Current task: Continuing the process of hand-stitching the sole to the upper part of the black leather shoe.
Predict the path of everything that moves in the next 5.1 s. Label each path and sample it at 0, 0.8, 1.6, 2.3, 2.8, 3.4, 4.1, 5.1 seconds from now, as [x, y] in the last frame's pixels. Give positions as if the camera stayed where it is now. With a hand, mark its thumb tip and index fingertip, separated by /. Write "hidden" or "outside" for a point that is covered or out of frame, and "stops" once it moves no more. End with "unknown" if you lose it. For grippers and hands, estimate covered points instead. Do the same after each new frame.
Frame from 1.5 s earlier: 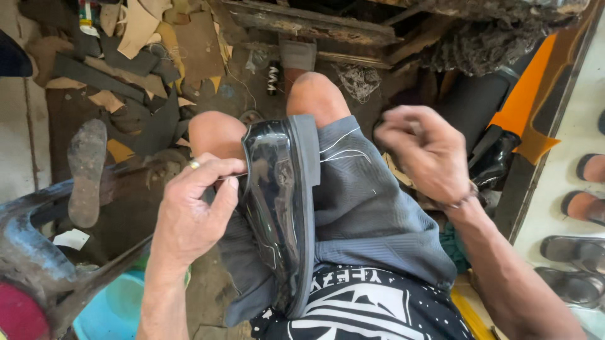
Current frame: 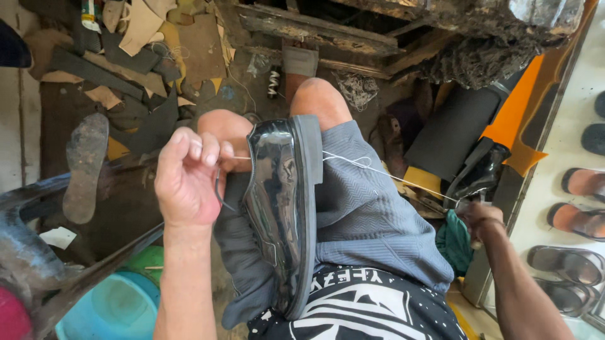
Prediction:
black leather shoe: [284, 210] [278, 211] [281, 206] [295, 206] [288, 204] [293, 200] [290, 195] [287, 215]
wooden-handled stitching awl: [477, 219] [324, 173] [325, 170] [409, 188] [588, 41] hidden hidden [390, 192]
white stitching thread: [354, 162] [204, 199] [199, 224] [343, 162] [333, 157] stops
left hand: [186, 142]/[196, 166] [108, 199]/[118, 227] [126, 239]/[134, 248] [298, 190]/[287, 187] [282, 185]/[286, 168] [280, 183]/[286, 165] [272, 187]/[275, 165] [279, 186]/[286, 175]
right hand: [468, 212]/[465, 213] [290, 185]/[323, 176] [287, 184]/[329, 181] [379, 157]/[389, 158] [556, 49]/[568, 19] outside outside [386, 209]/[379, 190]

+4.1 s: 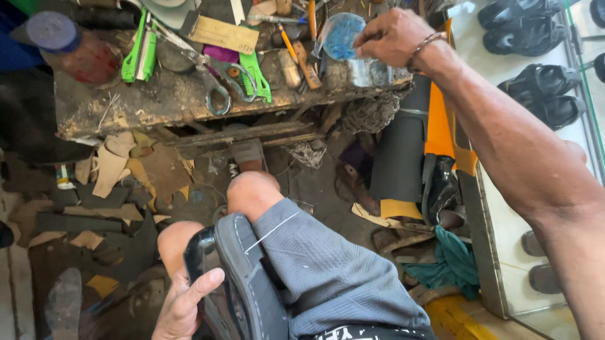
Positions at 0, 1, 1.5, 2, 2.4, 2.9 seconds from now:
black leather shoe: [236, 281] [232, 304] [233, 303] [229, 307] [223, 308] [220, 305]
wooden-handled stitching awl: hidden [310, 250] [304, 262] [293, 247] [269, 251] [260, 251]
right hand: [361, 54]/[359, 51] [311, 266]/[301, 251] [299, 277]/[292, 265] [288, 263]/[282, 258] [273, 266]/[260, 257] [260, 268]/[252, 259]

